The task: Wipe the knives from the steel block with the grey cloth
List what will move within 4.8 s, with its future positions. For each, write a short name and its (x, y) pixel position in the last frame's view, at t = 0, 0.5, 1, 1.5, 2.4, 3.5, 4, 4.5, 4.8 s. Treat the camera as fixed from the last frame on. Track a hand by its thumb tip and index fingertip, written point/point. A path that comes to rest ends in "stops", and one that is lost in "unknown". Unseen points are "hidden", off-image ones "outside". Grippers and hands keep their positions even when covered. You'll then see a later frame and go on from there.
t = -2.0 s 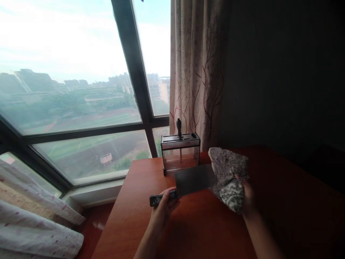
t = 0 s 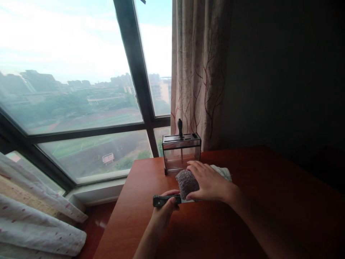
steel cleaver with black handle: (186, 197) (187, 198) (182, 189) (185, 197) (186, 198) (180, 182) (181, 182) (180, 179) (181, 177)
grey patterned cloth: (201, 182) (206, 186) (211, 183) (202, 189) (204, 190) (218, 197) (222, 198) (212, 197) (196, 194)
left hand: (175, 198)/(177, 193) (171, 197)/(181, 193) (165, 192)/(173, 193) (170, 193)/(179, 196) (174, 195)/(180, 195) (162, 188)/(170, 190) (165, 190)/(173, 190) (162, 188)/(170, 188) (165, 188)/(173, 188)
right hand: (188, 199)/(185, 170) (188, 200)/(190, 183) (197, 196)/(194, 175) (187, 202)/(186, 181) (190, 203)/(188, 181) (211, 182)/(210, 170) (212, 182)/(209, 170) (210, 180)/(208, 174) (207, 181)/(202, 177)

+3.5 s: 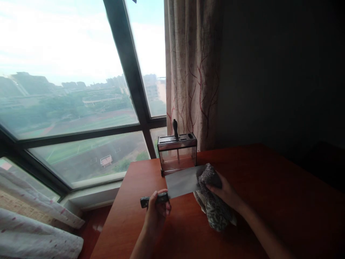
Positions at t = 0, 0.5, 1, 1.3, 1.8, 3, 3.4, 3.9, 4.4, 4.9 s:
steel cleaver with black handle: (176, 184) (177, 184) (176, 181) (177, 178) (181, 183) (186, 181) (187, 179) (188, 178) (190, 181) (188, 178)
grey patterned cloth: (213, 198) (218, 198) (208, 198) (192, 196) (206, 183) (207, 183) (197, 187) (193, 189) (211, 181) (185, 194)
left hand: (158, 191)/(166, 192) (160, 192)/(169, 192) (157, 191)/(165, 191) (160, 191)/(169, 191) (161, 193)/(168, 191) (168, 192)/(176, 192) (171, 193)/(175, 187) (171, 193)/(172, 185) (173, 193)/(174, 184) (172, 194)/(171, 182)
right hand: (207, 183)/(206, 171) (208, 183)/(205, 171) (206, 181)/(204, 175) (203, 182)/(198, 178) (217, 177)/(211, 172) (219, 179)/(214, 173) (210, 182)/(204, 177) (204, 181)/(198, 177) (222, 177)/(217, 171) (193, 189)/(186, 186)

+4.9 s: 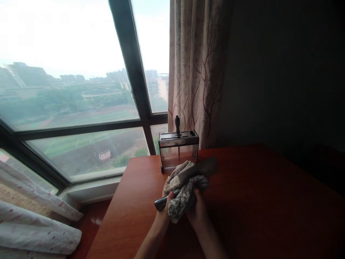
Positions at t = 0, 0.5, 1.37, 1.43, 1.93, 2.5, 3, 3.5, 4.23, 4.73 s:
grey patterned cloth: (185, 191) (206, 181) (213, 183) (212, 184) (209, 184) (203, 186) (202, 183) (182, 190) (186, 187) (172, 189)
left hand: (172, 191)/(171, 179) (169, 189)/(177, 189) (165, 189)/(171, 192) (165, 189)/(171, 192) (173, 191)/(184, 206) (176, 192)/(180, 191) (174, 192)/(178, 186) (166, 189)/(167, 183) (155, 194)/(168, 184) (167, 194)/(169, 182)
right hand: (193, 187)/(187, 183) (214, 175)/(209, 171) (216, 175)/(216, 173) (217, 176)/(215, 173) (221, 180)/(211, 174) (214, 179)/(206, 176) (214, 177)/(202, 172) (197, 191)/(198, 182) (208, 186)/(206, 181) unknown

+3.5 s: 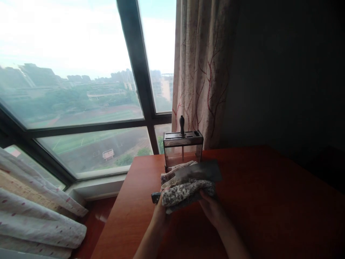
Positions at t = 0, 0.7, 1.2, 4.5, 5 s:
steel cleaver with black handle: (190, 174) (194, 173) (186, 176) (185, 207) (195, 202)
grey patterned cloth: (186, 189) (190, 186) (177, 188) (158, 191) (163, 196)
left hand: (171, 188)/(172, 183) (160, 192)/(172, 183) (171, 193)/(174, 181) (160, 185)/(159, 181) (162, 190)/(162, 184)
right hand: (201, 190)/(202, 182) (213, 186)/(210, 181) unknown

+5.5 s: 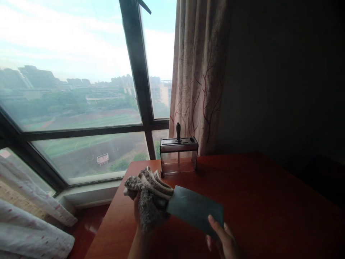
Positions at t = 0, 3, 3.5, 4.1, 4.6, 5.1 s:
steel cleaver with black handle: (184, 204) (179, 207) (177, 195) (172, 196) (173, 183) (170, 177)
grey patterned cloth: (149, 197) (151, 196) (164, 202) (159, 202) (169, 206) (171, 206)
left hand: (143, 190)/(154, 182) (150, 189)/(155, 182) (167, 194)/(173, 193) (161, 192)/(166, 188) (170, 196)/(170, 193) (176, 200)/(174, 192)

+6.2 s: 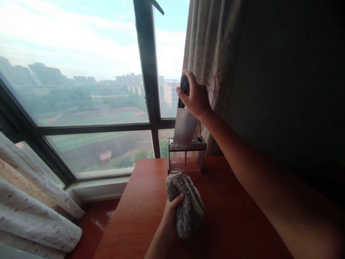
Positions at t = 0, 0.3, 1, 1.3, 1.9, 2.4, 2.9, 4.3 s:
steel cleaver with black handle: (185, 119) (179, 122) (178, 128) (178, 136) (177, 153) stops
grey patterned cloth: (185, 204) (181, 200) (181, 200) (181, 200) (179, 199) (179, 199) (179, 199) (182, 201)
slim knife with rounded black handle: (186, 153) (186, 153) (186, 153) (186, 153) (186, 153) (186, 153) (186, 153) (189, 129)
left hand: (183, 194)/(184, 188) (178, 190)/(185, 189) stops
right hand: (179, 89)/(181, 73) (170, 95)/(171, 80) (169, 103)/(171, 91) (171, 115)/(173, 106) (171, 134)/(173, 123) (173, 132)/(175, 123) (173, 132)/(176, 125) (188, 116)/(189, 110)

